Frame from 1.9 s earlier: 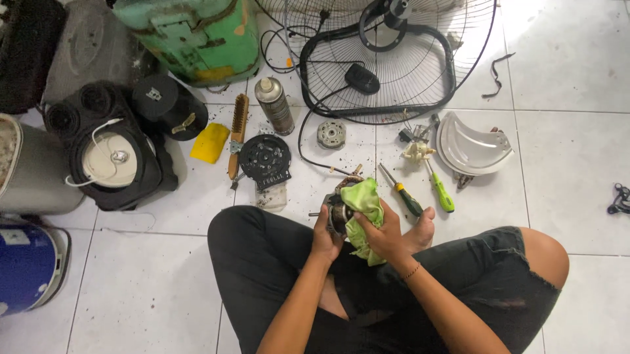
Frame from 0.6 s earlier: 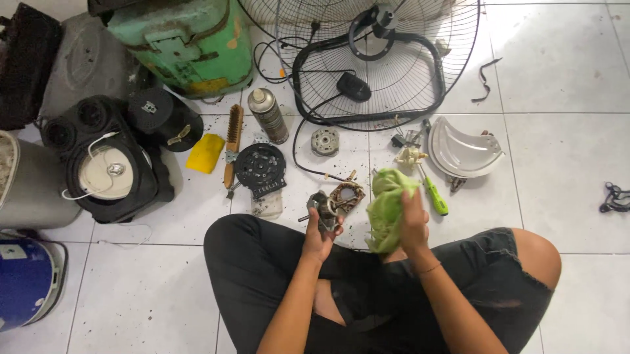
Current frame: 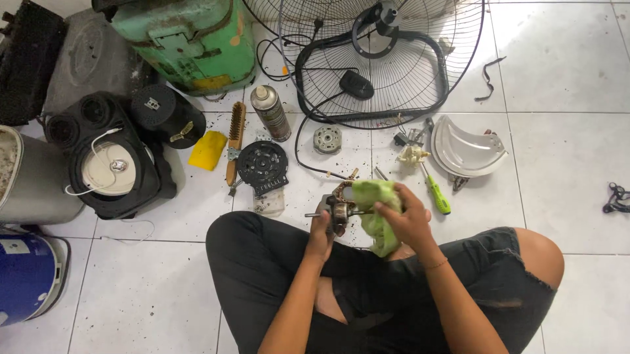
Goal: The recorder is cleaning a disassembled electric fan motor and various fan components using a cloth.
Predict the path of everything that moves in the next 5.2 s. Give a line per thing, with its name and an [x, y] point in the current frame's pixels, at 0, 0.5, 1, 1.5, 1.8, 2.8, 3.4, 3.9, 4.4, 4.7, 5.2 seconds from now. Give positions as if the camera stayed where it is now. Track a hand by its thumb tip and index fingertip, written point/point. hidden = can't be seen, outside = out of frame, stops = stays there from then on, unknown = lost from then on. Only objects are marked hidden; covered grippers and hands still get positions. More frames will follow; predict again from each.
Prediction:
light green cloth: [378, 211] [363, 209] [358, 205] [372, 217] [400, 205] [367, 192] [364, 213] [365, 214] [368, 221] [368, 221] [387, 243]
metal motor rotor with end cap: [335, 212] [338, 212] [334, 212] [344, 212] [330, 210] [342, 225] [345, 230] [342, 230] [337, 227] [349, 232] [359, 236]
left hand: [322, 210]/[337, 203] [333, 205]/[340, 199] [325, 206]/[335, 196] [342, 212]/[335, 197] [320, 205]/[336, 198] [314, 208]/[352, 211] [323, 211]/[351, 220] [318, 207]/[352, 222] [312, 209]/[353, 222] [327, 215]/[355, 225] [377, 258]/[362, 213]
right hand: [373, 204]/[383, 187] [361, 222]/[363, 207] [354, 222]/[358, 220] [370, 210]/[376, 196] [401, 192]/[413, 177] [372, 202]/[374, 209] [357, 211]/[361, 211] [366, 212]/[357, 208] [367, 214]/[364, 214] [363, 215]/[363, 215] [373, 217]/[374, 223]

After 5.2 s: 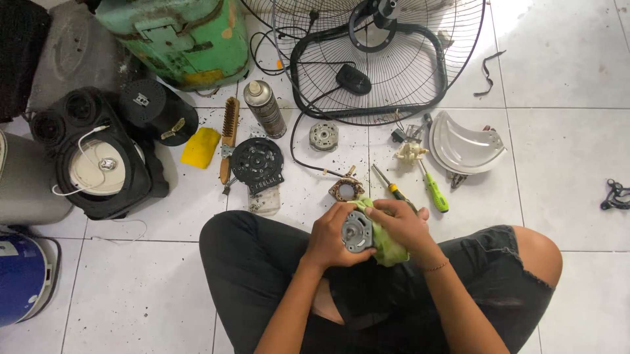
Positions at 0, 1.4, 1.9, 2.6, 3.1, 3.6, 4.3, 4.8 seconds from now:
light green cloth: [385, 239] [387, 234] [358, 213] [367, 223] [366, 228] [367, 231] [368, 230] [358, 210]
metal motor rotor with end cap: [356, 232] [347, 223] [345, 224] [347, 223] [347, 225] [351, 229] [352, 233] [343, 223]
left hand: [375, 254]/[360, 208] [367, 243]/[342, 200] [366, 241]/[344, 202] [368, 245]/[348, 200] [363, 246]/[349, 201] [363, 245]/[352, 201] [367, 252]/[354, 209] [367, 242]/[349, 210]
right hand: [370, 213]/[371, 219] [375, 220]/[374, 214] [362, 216]/[357, 201] [358, 218]/[359, 209] [360, 215]/[357, 212] [355, 216]/[360, 213] [358, 220]/[356, 212] [365, 225]/[360, 208]

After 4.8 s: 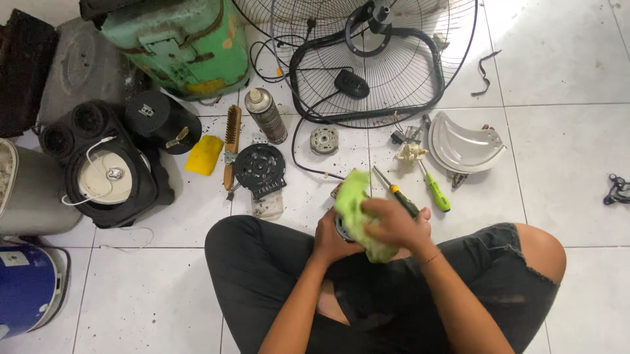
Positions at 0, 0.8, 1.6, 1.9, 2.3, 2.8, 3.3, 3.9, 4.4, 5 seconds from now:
light green cloth: [358, 212] [351, 223] [362, 224] [362, 228] [364, 225] [363, 227] stops
left hand: [367, 244]/[349, 213] [354, 224]/[344, 216] [360, 236]/[339, 202] [356, 239]/[340, 202] [353, 234]/[340, 199] [354, 230]/[339, 199] [356, 226]/[337, 198] [361, 231]/[339, 200] [359, 230]/[339, 200] [357, 228]/[336, 198]
right hand: [365, 227]/[360, 211] [354, 220]/[351, 211] [359, 226]/[357, 213] [349, 230]/[355, 199] [346, 229]/[356, 213] [350, 230]/[357, 210] [349, 238]/[353, 203] [351, 236]/[353, 210] [348, 233]/[355, 209] [349, 230]/[355, 206]

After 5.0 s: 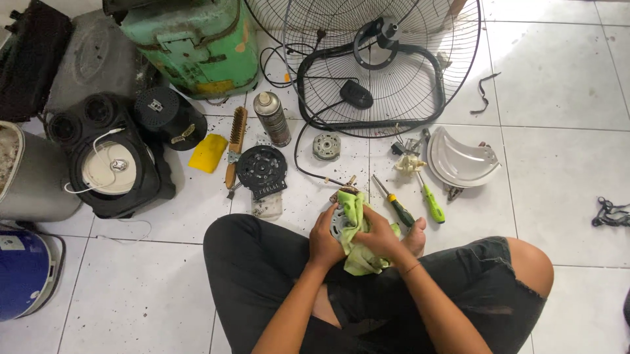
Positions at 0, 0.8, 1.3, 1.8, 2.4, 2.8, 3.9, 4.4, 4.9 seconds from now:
light green cloth: [357, 234] [363, 241] [368, 240] [366, 237] [359, 230] [397, 211] [359, 237] [358, 235] [390, 233]
metal motor rotor with end cap: [339, 222] [348, 235] [347, 229] [346, 222] [331, 223] [327, 218] [338, 225] stops
left hand: [355, 235]/[337, 204] [358, 249]/[353, 208] [361, 248]/[350, 208] [362, 241]/[336, 193] [319, 202]/[336, 211] [306, 202]/[335, 211] [325, 212]/[341, 213] [323, 207]/[339, 214] [316, 210]/[341, 219]
right hand: [348, 237]/[354, 213] [356, 225]/[359, 225] [364, 217]/[359, 224] [362, 227]/[358, 227] [359, 235]/[367, 205] [409, 209]/[404, 205] [347, 239]/[350, 242] [347, 241]/[354, 246] [405, 195]/[399, 191]

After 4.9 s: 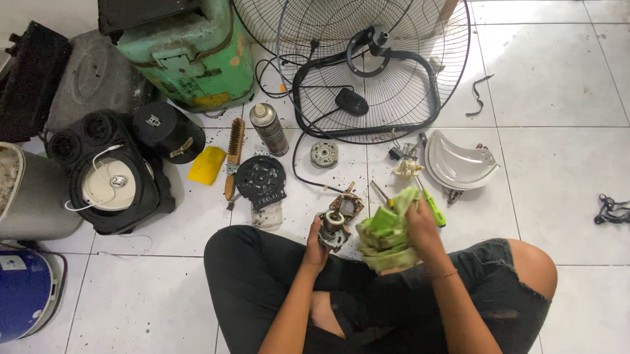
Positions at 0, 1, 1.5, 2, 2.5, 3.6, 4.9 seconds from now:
light green cloth: [388, 234] [357, 248] [358, 250] [361, 247] [370, 245] stops
metal motor rotor with end cap: [333, 229] [333, 226] [338, 226] [336, 228] [340, 215] [345, 239] [346, 233]
left hand: [313, 213]/[339, 221] [350, 235]/[339, 208] [354, 241]/[339, 206] [346, 235]/[340, 210] [332, 215]/[338, 221] [354, 245]/[349, 233] [360, 237]/[337, 240]
right hand: [401, 195]/[395, 191] [343, 250]/[354, 217] [346, 242]/[347, 218] [353, 248]/[352, 221] [370, 236]/[370, 227] [357, 232]/[357, 226] [354, 237]/[361, 230]

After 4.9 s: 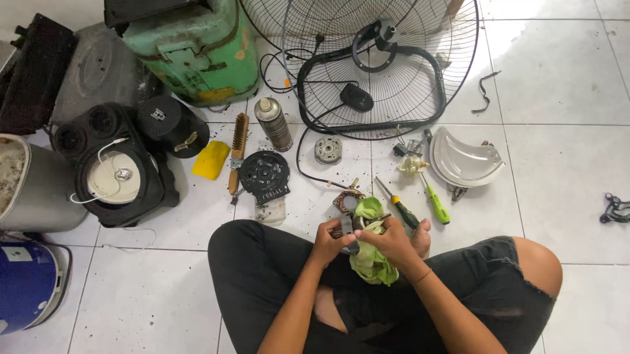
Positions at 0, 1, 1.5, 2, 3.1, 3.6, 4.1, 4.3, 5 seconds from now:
light green cloth: [371, 248] [368, 242] [372, 248] [370, 249] [363, 240] [492, 208] [560, 198] [518, 198] [467, 226]
metal motor rotor with end cap: [350, 232] [349, 241] [351, 233] [348, 229] [334, 223] [331, 218] stops
left hand: [365, 236]/[341, 239] [340, 222]/[352, 231] [352, 216]/[338, 233] [342, 221]/[343, 229] [318, 212]/[337, 212] [315, 219]/[331, 208] [310, 214]/[328, 206] [309, 216]/[325, 209] [306, 215]/[324, 212]
right hand: [358, 236]/[365, 229] [351, 249]/[352, 226] [360, 228]/[366, 223] [352, 234]/[365, 229] [350, 251]/[353, 229] [521, 204]/[538, 179] [624, 183]/outside [578, 199]/[586, 176] [482, 204]/[484, 207]

